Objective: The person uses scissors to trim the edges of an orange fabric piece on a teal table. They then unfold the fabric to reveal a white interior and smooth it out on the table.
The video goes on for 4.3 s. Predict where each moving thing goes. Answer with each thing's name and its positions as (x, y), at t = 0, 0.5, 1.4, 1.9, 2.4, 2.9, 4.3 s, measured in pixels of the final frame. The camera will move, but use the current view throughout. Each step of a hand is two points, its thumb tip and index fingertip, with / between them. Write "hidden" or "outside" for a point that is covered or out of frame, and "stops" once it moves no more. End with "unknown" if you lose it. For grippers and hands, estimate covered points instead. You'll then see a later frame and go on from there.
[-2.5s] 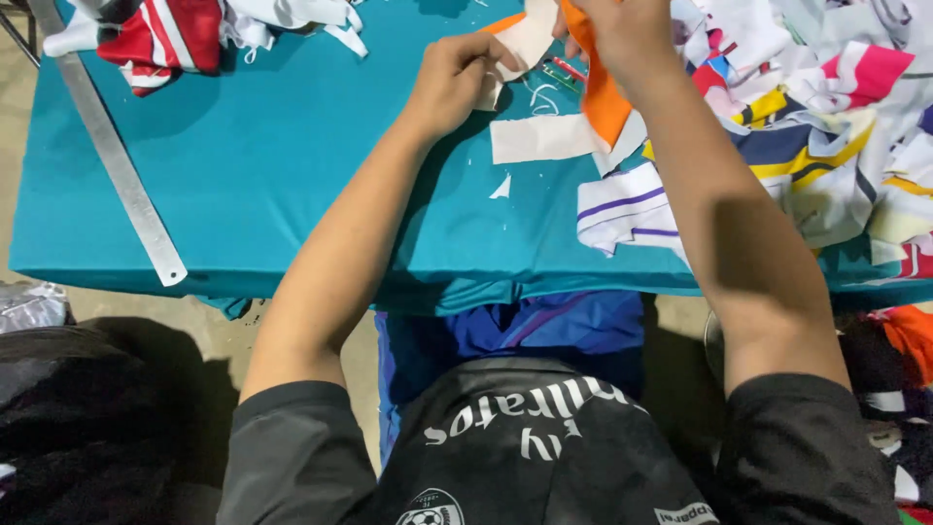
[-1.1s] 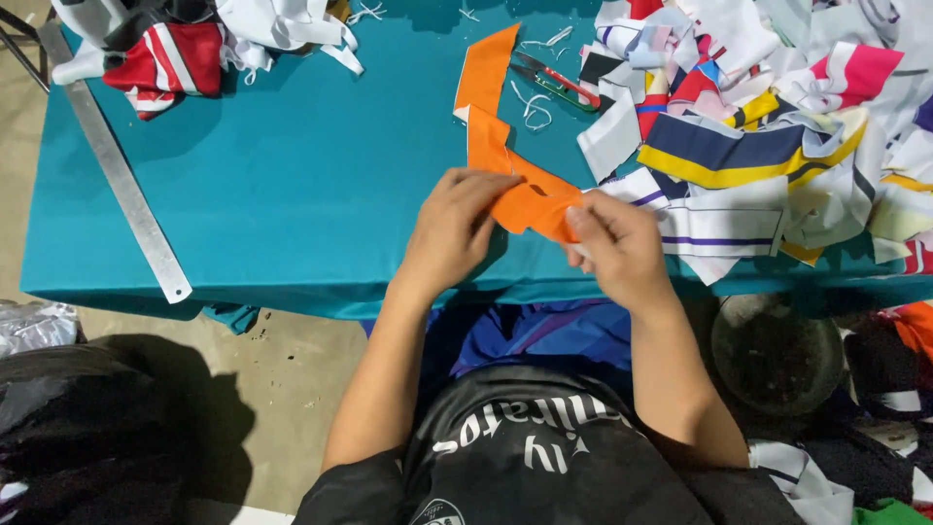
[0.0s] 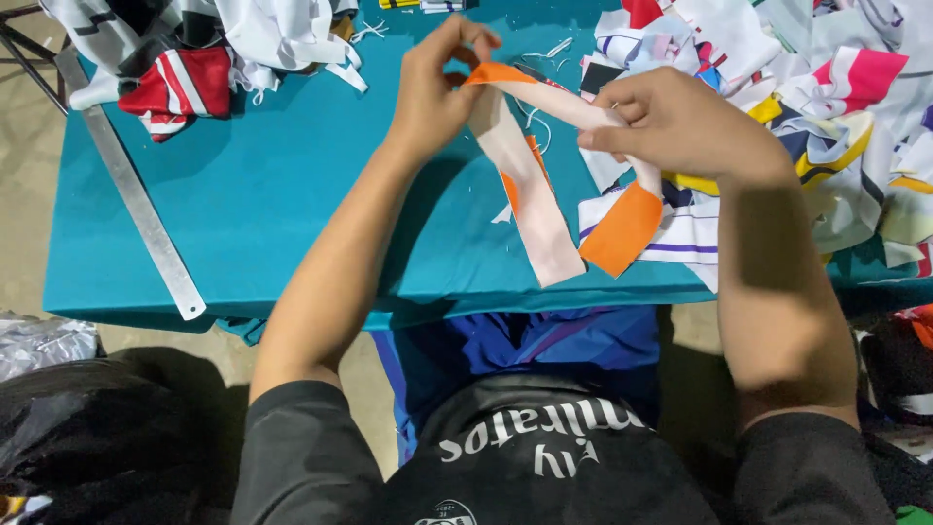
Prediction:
orange fabric strip with white backing: (532, 95) (529, 100) (506, 149) (507, 129) (530, 145) (505, 113) (515, 119)
left hand: (479, 76)/(482, 66) (491, 124)/(525, 141) (468, 47)/(472, 63) (439, 31)/(446, 37) (510, 78)/(502, 32) (461, 50)/(442, 85) (510, 102)/(525, 61)
right hand: (580, 140)/(584, 124) (625, 13)/outside (504, 87)/(518, 61) (495, 126)/(486, 123) (519, 113)/(512, 124) (522, 117)/(507, 115) (524, 92)/(525, 123)

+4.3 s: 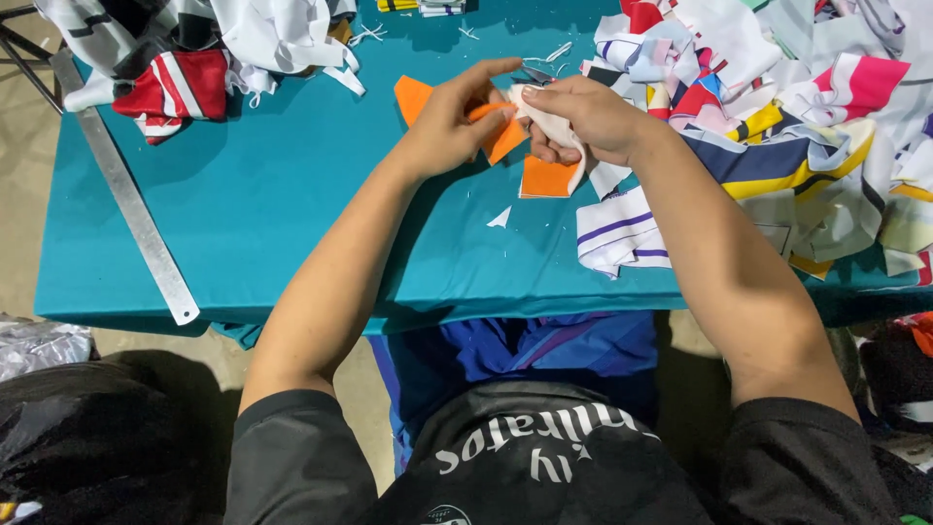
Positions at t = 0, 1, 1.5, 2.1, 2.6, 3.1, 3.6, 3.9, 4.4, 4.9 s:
orange fabric strip with white backing: (513, 124) (499, 118) (485, 92) (470, 61) (486, 47) (503, 85) (505, 98) (510, 99) (506, 95) (534, 108)
left hand: (509, 107)/(524, 66) (477, 95)/(470, 119) (451, 66)/(440, 98) (394, 25)/(398, 67) (436, 46)/(445, 67) (457, 56)/(470, 55) (515, 94)/(500, 100) (517, 86)/(507, 87) (514, 81)/(482, 106) (537, 116)/(523, 125)
right hand: (523, 98)/(523, 128) (573, 140)/(595, 158) (526, 112)/(565, 127) (547, 98)/(539, 96) (616, 13)/outside outside/(629, 0) (522, 84)/(515, 81) (516, 88)/(510, 88) (510, 97)/(517, 117) (583, 100)/(603, 133)

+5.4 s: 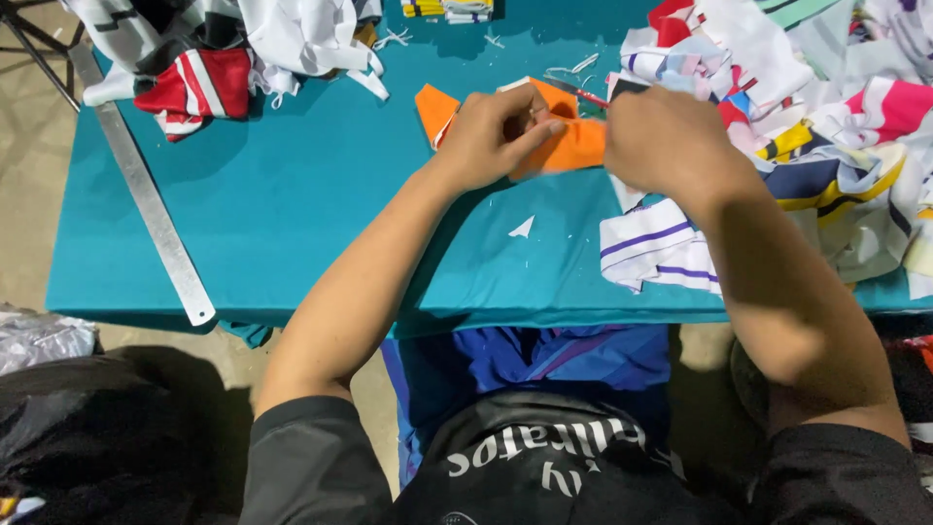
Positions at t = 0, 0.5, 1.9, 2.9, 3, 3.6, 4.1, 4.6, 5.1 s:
orange fabric strip with white backing: (554, 139) (561, 93) (592, 59) (530, 31) (525, 32) (453, 89) (502, 91) (572, 123) (544, 125)
left hand: (559, 124)/(539, 131) (551, 123)/(536, 95) (457, 110)/(418, 115) (367, 25)/(372, 25) (355, 22)/(365, 19) (314, 14)/(328, 15) (387, 26)/(392, 37) (503, 64)/(500, 68) (534, 106)/(537, 124)
right hand: (630, 142)/(629, 152) (704, 5)/outside outside (706, 21)/(709, 14) (704, 24)/(705, 6) (604, 100)/(602, 85) (647, 71)/(643, 59) (709, 43)/(706, 43) (560, 108)/(554, 107)

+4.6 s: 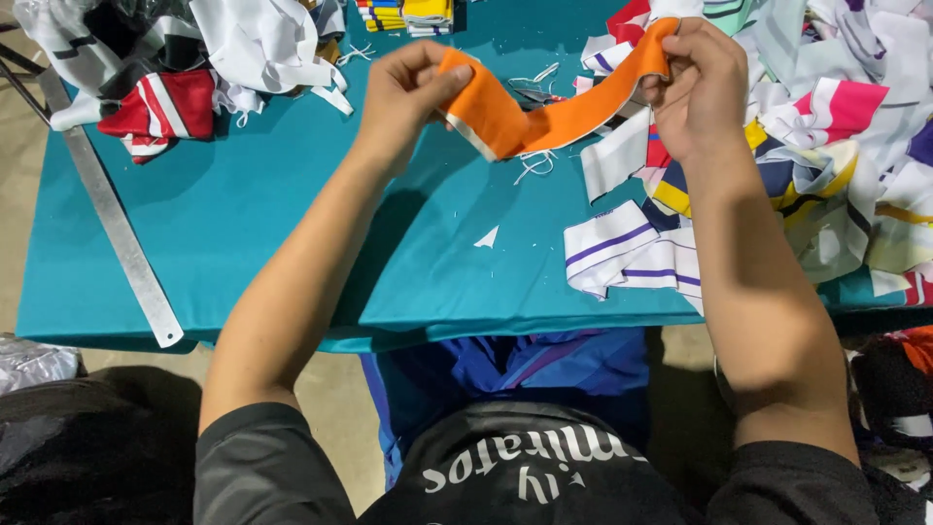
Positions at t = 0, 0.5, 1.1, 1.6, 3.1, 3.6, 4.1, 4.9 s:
orange fabric strip with white backing: (542, 128) (515, 131) (524, 124) (511, 123) (501, 99) (505, 104) (502, 114) (504, 126)
left hand: (468, 73)/(467, 77) (503, 113)/(508, 131) (486, 107)/(500, 109) (480, 99)/(496, 101) (423, 92)/(448, 80) (447, 99)/(458, 95) (424, 88)/(434, 90) (469, 114)/(489, 91)
right hand: (673, 45)/(671, 45) (531, 114)/(525, 113) (568, 105)/(582, 84) (535, 127)/(530, 124) (546, 121)/(550, 106) (552, 113)/(551, 71) (562, 116)/(553, 98) (523, 123)/(510, 116)

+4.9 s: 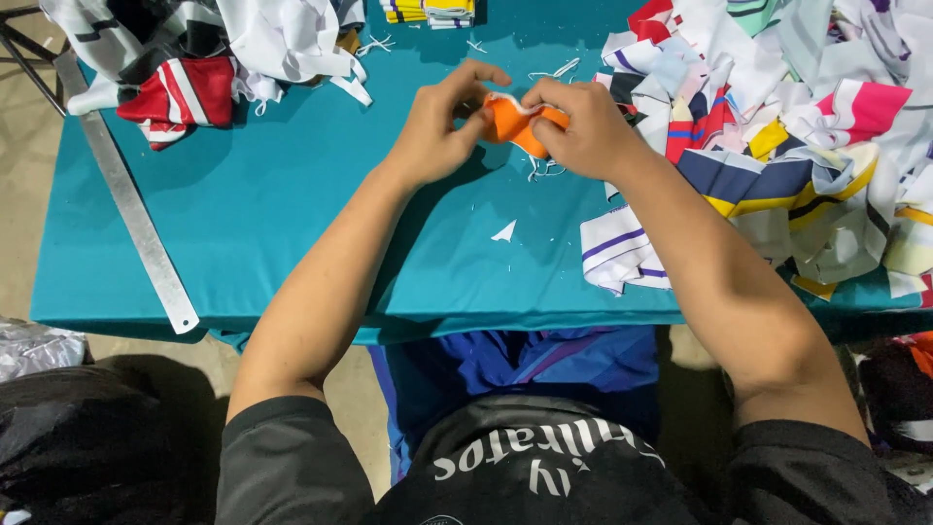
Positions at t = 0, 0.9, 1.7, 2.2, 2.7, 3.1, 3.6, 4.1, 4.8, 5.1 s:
orange fabric strip with white backing: (518, 122) (514, 127) (514, 121) (509, 109) (518, 108) (522, 100) (517, 103) (517, 98) (516, 121) (512, 118)
left hand: (483, 110)/(504, 87) (513, 137)/(520, 87) (465, 111)/(486, 107) (466, 111)/(484, 98) (473, 101)/(464, 88) (465, 90)/(463, 92) (450, 99)/(464, 94) (455, 82)/(453, 71) (530, 120)/(517, 107) (533, 140)/(516, 108)
right hand: (536, 121)/(523, 113) (528, 128)/(524, 131) (536, 125)/(532, 111) (542, 112)/(547, 96) (581, 108)/(574, 112) (577, 98)/(577, 89) (567, 115)/(567, 96) (584, 96)/(578, 89) (534, 121)/(528, 91) (545, 118)/(531, 90)

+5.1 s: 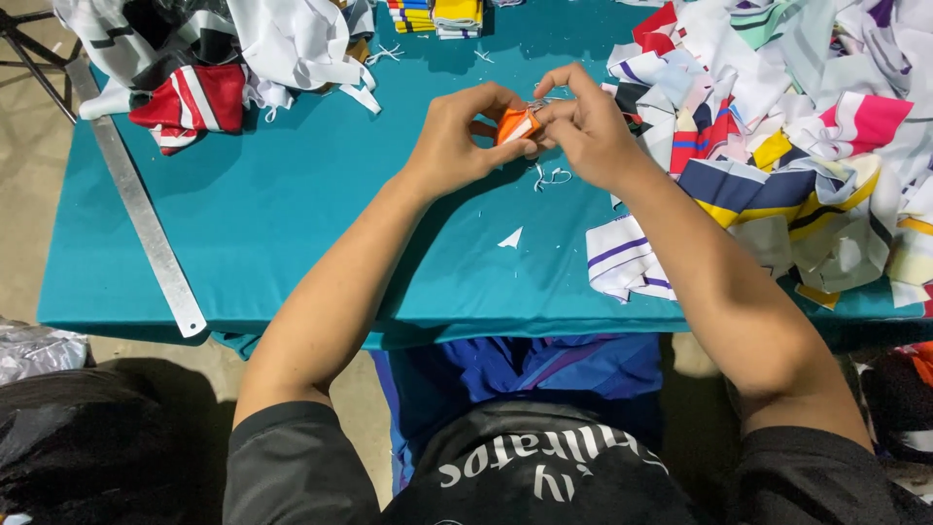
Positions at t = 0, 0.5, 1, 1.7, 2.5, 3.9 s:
left hand: (539, 147)/(523, 115) (512, 128)/(531, 101) (503, 130)/(519, 107) (514, 138)/(516, 117) (506, 146)/(509, 142) (519, 144)/(495, 138)
right hand: (551, 125)/(537, 98) (540, 128)/(536, 91) (548, 124)/(537, 120) (558, 124)/(540, 119) (543, 130)/(533, 134) (538, 120)/(537, 118)

